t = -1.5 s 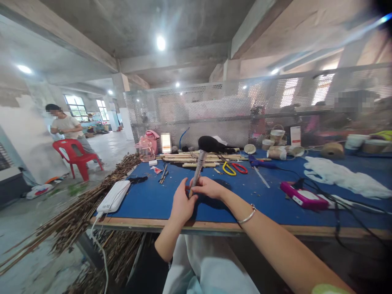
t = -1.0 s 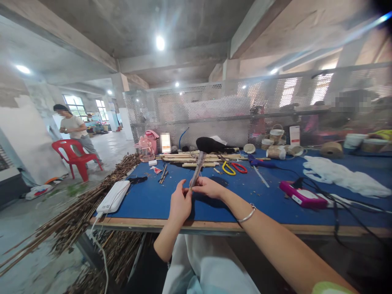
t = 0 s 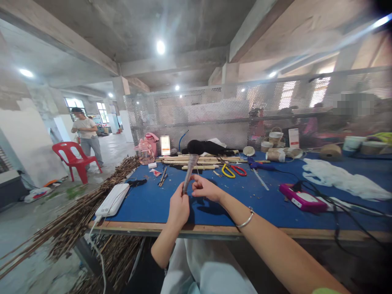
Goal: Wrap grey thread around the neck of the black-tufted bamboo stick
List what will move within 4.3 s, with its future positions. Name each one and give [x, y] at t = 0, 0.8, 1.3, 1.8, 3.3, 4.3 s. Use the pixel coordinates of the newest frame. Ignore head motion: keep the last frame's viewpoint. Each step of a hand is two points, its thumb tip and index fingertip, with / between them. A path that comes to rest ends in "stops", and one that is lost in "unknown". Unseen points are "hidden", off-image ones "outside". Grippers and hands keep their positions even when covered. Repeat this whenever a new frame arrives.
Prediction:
black-tufted bamboo stick: [190, 167] [133, 172] [143, 172] [149, 171] hidden [181, 163]
ball of grey thread: hidden [198, 163] [191, 168] [195, 148] hidden hidden
left hand: [186, 193]/[188, 182] [153, 205]/[155, 207] unknown
right hand: [191, 195]/[187, 183] [213, 163]/[208, 159] [190, 172]/[188, 165] [195, 142]/[195, 143] [268, 169]/[263, 172] [185, 186]/[184, 185]

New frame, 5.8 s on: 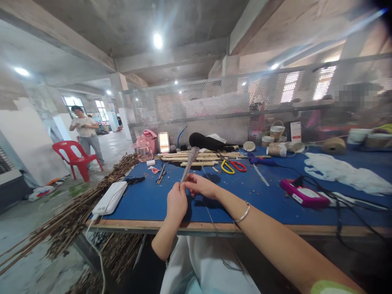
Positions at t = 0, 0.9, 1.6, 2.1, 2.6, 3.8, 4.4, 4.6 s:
black-tufted bamboo stick: [190, 162] [181, 161] [185, 161] [187, 161] [187, 161] [181, 162] [186, 162] [189, 162]
right hand: [186, 183]/[186, 181] [183, 183]/[188, 182] [182, 185]/[181, 183] [184, 186]/[184, 186] [184, 184]/[186, 186] [182, 188]/[181, 187] stops

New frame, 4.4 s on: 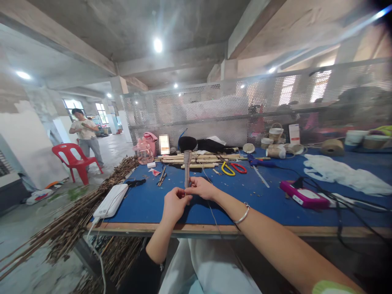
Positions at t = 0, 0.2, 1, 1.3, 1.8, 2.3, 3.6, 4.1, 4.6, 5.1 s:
left hand: [191, 196]/[187, 196] [188, 194]/[189, 195] [188, 195]/[180, 181] [189, 198]/[180, 179] stops

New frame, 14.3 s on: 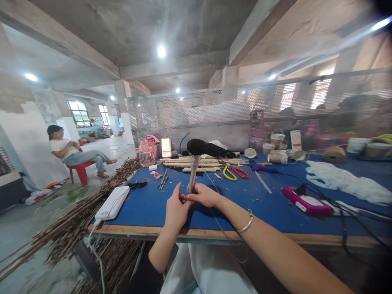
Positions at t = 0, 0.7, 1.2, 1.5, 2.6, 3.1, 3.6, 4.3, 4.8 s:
black-tufted bamboo stick: [194, 169] [190, 168] [191, 169] [190, 169] [193, 169] [193, 169] [184, 172] [169, 214] [179, 215]
left hand: [191, 199]/[181, 183] [192, 203]/[183, 183] [192, 201]/[183, 182] [191, 201]/[183, 182] [189, 198]/[180, 182] [190, 199]/[181, 182] [187, 200]/[191, 183] [200, 198]/[203, 191] [214, 216]/[211, 211]
right hand: [185, 198]/[188, 198] [186, 198]/[188, 196] [185, 197]/[185, 195] [185, 196]/[184, 193] [185, 196]/[186, 196] [186, 198]/[187, 197] [193, 195]/[194, 196] [206, 203]/[205, 208] [213, 201]/[215, 203]

